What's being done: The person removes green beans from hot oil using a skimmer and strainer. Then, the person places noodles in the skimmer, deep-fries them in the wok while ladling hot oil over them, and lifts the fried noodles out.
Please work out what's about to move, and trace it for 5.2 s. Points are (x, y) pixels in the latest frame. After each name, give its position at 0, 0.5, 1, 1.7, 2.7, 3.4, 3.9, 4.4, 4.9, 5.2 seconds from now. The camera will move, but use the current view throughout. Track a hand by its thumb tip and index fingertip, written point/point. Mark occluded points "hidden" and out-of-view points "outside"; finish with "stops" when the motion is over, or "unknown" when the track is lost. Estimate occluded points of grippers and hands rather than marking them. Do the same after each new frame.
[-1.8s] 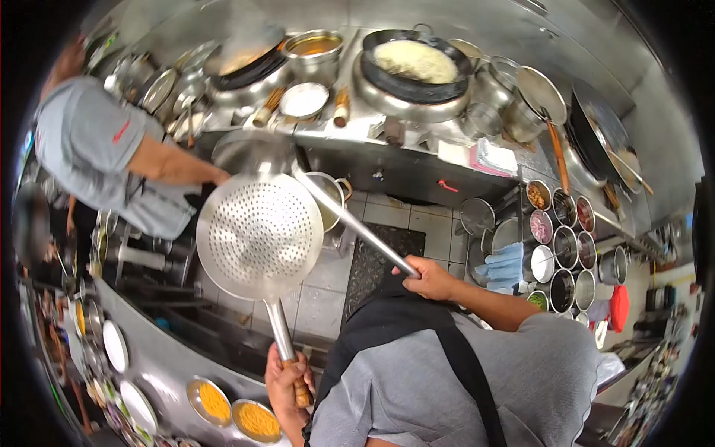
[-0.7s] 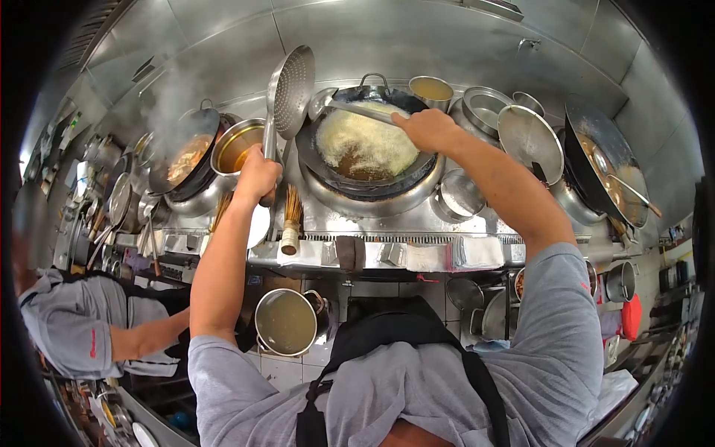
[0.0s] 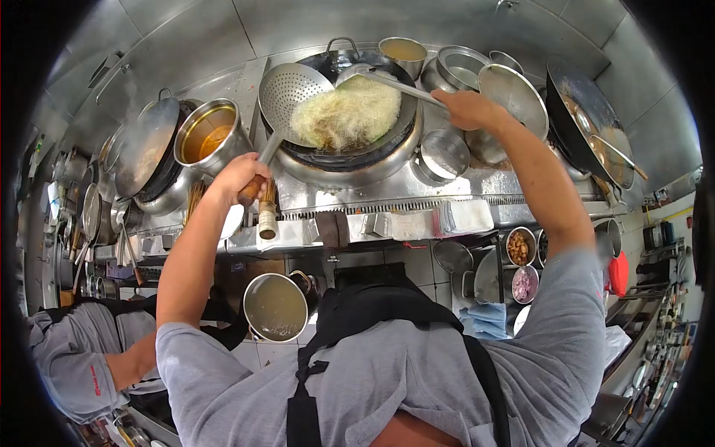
perforated metal skimmer: (290, 106) (364, 109) (378, 79) (342, 51) (310, 49) (268, 92) (288, 78) (262, 51) (282, 59) (287, 56)
long metal ladle: (393, 84) (472, 124) (492, 202) (487, 233) stops
mesh strainer with wooden handle: (515, 103) (515, 103) (515, 103) (515, 111) (340, 96) (383, 35) (386, 38) (347, 84) (361, 70) (394, 51)
green beans: (346, 114) (367, 105) (376, 75) (340, 50) (303, 41) (272, 88) (295, 75) (270, 48) (284, 56) (285, 52)
left hand: (270, 171)/(268, 162) (352, 149)/(349, 153) (363, 126)/(363, 131) (324, 116)/(324, 119) (294, 132)/(296, 135) (281, 159)/(278, 161) (294, 148)/(294, 148) (266, 132)/(264, 135) (272, 146)/(270, 149) (273, 144)/(271, 145)
right hand: (457, 112)/(436, 94) (490, 184)/(483, 157) (484, 271)/(494, 243) (543, 218)/(542, 206) (414, 176)/(405, 158) (477, 181)/(470, 140) (480, 129)/(468, 103) (398, 169)/(391, 146) (438, 168)/(429, 142) (468, 150)/(460, 119)

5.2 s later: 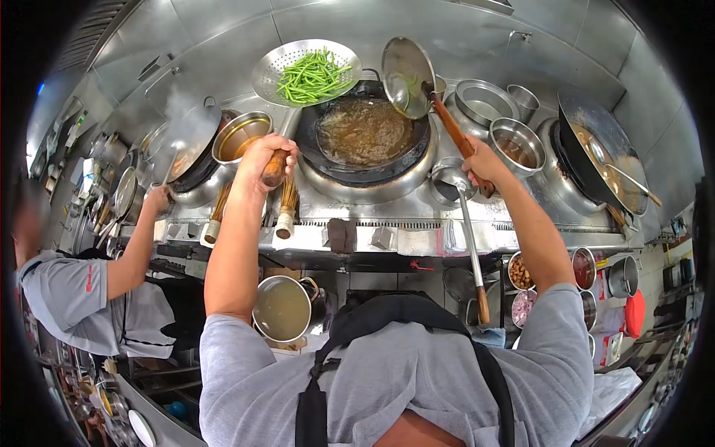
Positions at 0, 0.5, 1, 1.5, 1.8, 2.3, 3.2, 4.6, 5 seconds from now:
perforated metal skimmer: (305, 77) (305, 78) (282, 96) (328, 108) (348, 104) (336, 97) (330, 53) (268, 369) outside
long metal ladle: (468, 232) (468, 232) (468, 232) (468, 232) (468, 232) (468, 232) (468, 232) (362, 333) (262, 427)
mesh strainer with wooden handle: (411, 82) (364, 119) (376, 122) (379, 51) (397, 41) (466, 74) (523, 135) hidden hidden
green beans: (313, 76) (313, 78) (288, 96) (334, 108) (359, 104) (343, 100) (340, 49) (274, 344) (214, 443)
left hand: (290, 143)/(288, 144) (290, 141)/(288, 142) (278, 157)/(275, 150) (327, 169)/(320, 161) (339, 169)/(337, 165) (318, 172)/(319, 164) (314, 139)/(316, 130) (342, 432)/(322, 409) outside
right hand: (463, 166)/(458, 138) (412, 192)/(407, 174) (455, 212)/(444, 192) (451, 182)/(449, 142) (464, 164)/(465, 128) (518, 98)/(511, 93) (511, 242)/(528, 221) (414, 342)/(397, 336) (302, 424)/(295, 423)

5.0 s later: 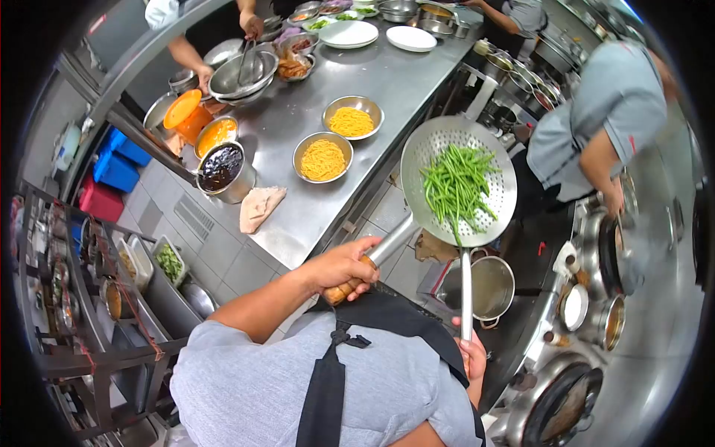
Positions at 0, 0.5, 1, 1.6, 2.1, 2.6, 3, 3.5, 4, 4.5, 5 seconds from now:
perforated metal skimmer: (456, 184) (328, 52) (231, 43) (246, 45) (246, 30) (406, 107) (529, 320) outside outside outside outside
long metal ladle: (466, 279) (394, 138) (310, 79) (290, 82) (303, 87) (468, 191) (529, 361) outside outside outside outside
green beans: (458, 187) (345, 58) (227, 57) (257, 82) (257, 82) (257, 82) hidden hidden hidden hidden hidden
left hand: (379, 279)/(389, 246) (281, 142)/(291, 124) (211, 123)/(205, 109) (219, 136)/(207, 112) (226, 130)/(209, 106) (337, 169)/(347, 155) (458, 295)/(471, 290) outside outside outside outside
right hand: (464, 341)/(456, 321) (401, 169)/(385, 157) (321, 114)/(318, 112) (308, 123)/(312, 111) (325, 133)/(324, 117) (455, 281)/(459, 263) (469, 411)/(478, 396) outside outside outside outside

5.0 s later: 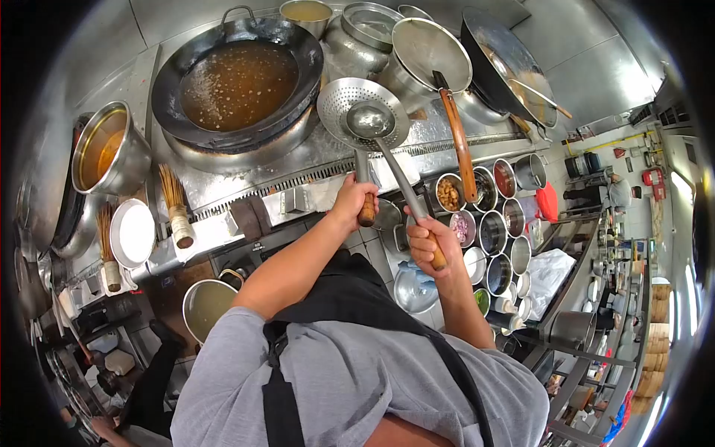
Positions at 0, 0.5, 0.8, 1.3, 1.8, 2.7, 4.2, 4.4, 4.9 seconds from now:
perforated metal skimmer: (360, 116) (376, 119) stops
long metal ladle: (395, 168) (421, 171) (424, 153) (459, 130) (488, 154) (486, 106) (336, 43) (328, 57) (478, 97)
mesh strainer with wooden handle: (433, 61) (433, 61) (433, 61) (433, 61) (433, 61) outside (151, 83) (163, 82) (189, 72)
left hand: (378, 189)/(368, 175) (398, 187)/(388, 178) (413, 185)/(392, 173) (417, 183)/(396, 169) (452, 172)/(432, 156) (390, 107)/(370, 79) (228, 244)/(208, 234) (243, 239)/(222, 230) (240, 225)/(225, 212)
right hand: (423, 218)/(413, 209) (440, 216)/(434, 212) (433, 221)/(434, 198) (470, 225)/(474, 194) (492, 206)/(500, 186) (502, 147)/(500, 126) (361, 62)/(357, 66) (367, 119)/(355, 93) (496, 135)/(490, 117)

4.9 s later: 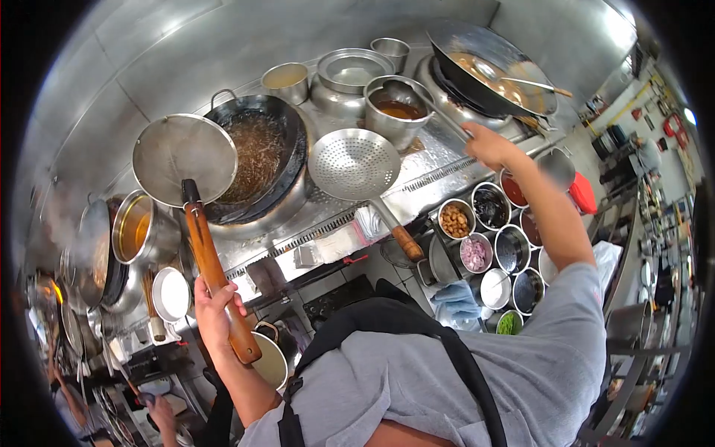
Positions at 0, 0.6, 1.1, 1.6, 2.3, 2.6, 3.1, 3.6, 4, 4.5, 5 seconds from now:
long metal ladle: (440, 115) (420, 117) (325, 95) (331, 60) (375, 94) (373, 157) (404, 203) (405, 182) (405, 199) (397, 209) (386, 249)
mesh strainer with wooden handle: (185, 165) (169, 180) (168, 185) (176, 177) (168, 160) (204, 113) (371, 89) (408, 95) stops
left hand: (229, 286)/(219, 277) (220, 305)/(210, 294) (229, 299)/(216, 292) (240, 285)/(224, 274) (235, 289)/(220, 281) (248, 254)/(235, 239) (386, 183)/(378, 173) (450, 171)/(445, 169) (418, 217)/(394, 209) (411, 252)/(389, 249) (359, 428)/(347, 421)
right hand: (469, 148)/(461, 131) (443, 121)/(446, 128) (362, 92)/(363, 100) (362, 106)/(357, 86) (384, 99)/(389, 105) (407, 169)/(397, 171) (438, 222)/(434, 225) (447, 235)/(437, 229) (444, 262)/(439, 232) (434, 271)/(430, 239) (422, 263)/(424, 235)

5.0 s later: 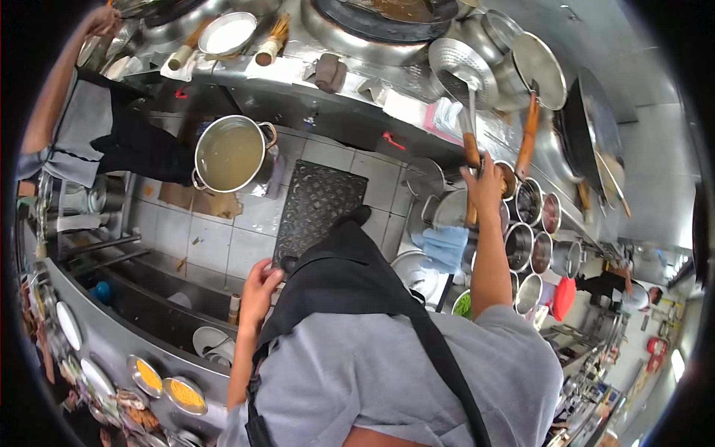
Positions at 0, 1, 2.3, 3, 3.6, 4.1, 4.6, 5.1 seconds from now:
long metal ladle: (473, 117) (453, 140) (515, 135) (510, 124) (511, 119) (519, 113) outside outside
shallow steel bowl: (185, 394) (180, 410) (511, 49) (521, 41) (495, 11) (138, 220) (176, 394) (194, 424)
portion of yellow noodles: (187, 393) (186, 400) (482, 37) (488, 43) (454, 81) (454, 81) (454, 81) hidden
left hand: (280, 273)/(272, 260) (202, 410)/(206, 405) (500, 42)/(497, 39) (511, 36)/(508, 33) outside (145, 246)/(149, 243) (191, 394)/(194, 384) (192, 399)/(197, 389)
right hand: (467, 172)/(488, 152) (362, 134)/(372, 108) (494, 192)/(500, 180) (484, 191)/(490, 180) (500, 189)/(495, 177) (505, 179)/(509, 162) outside outside

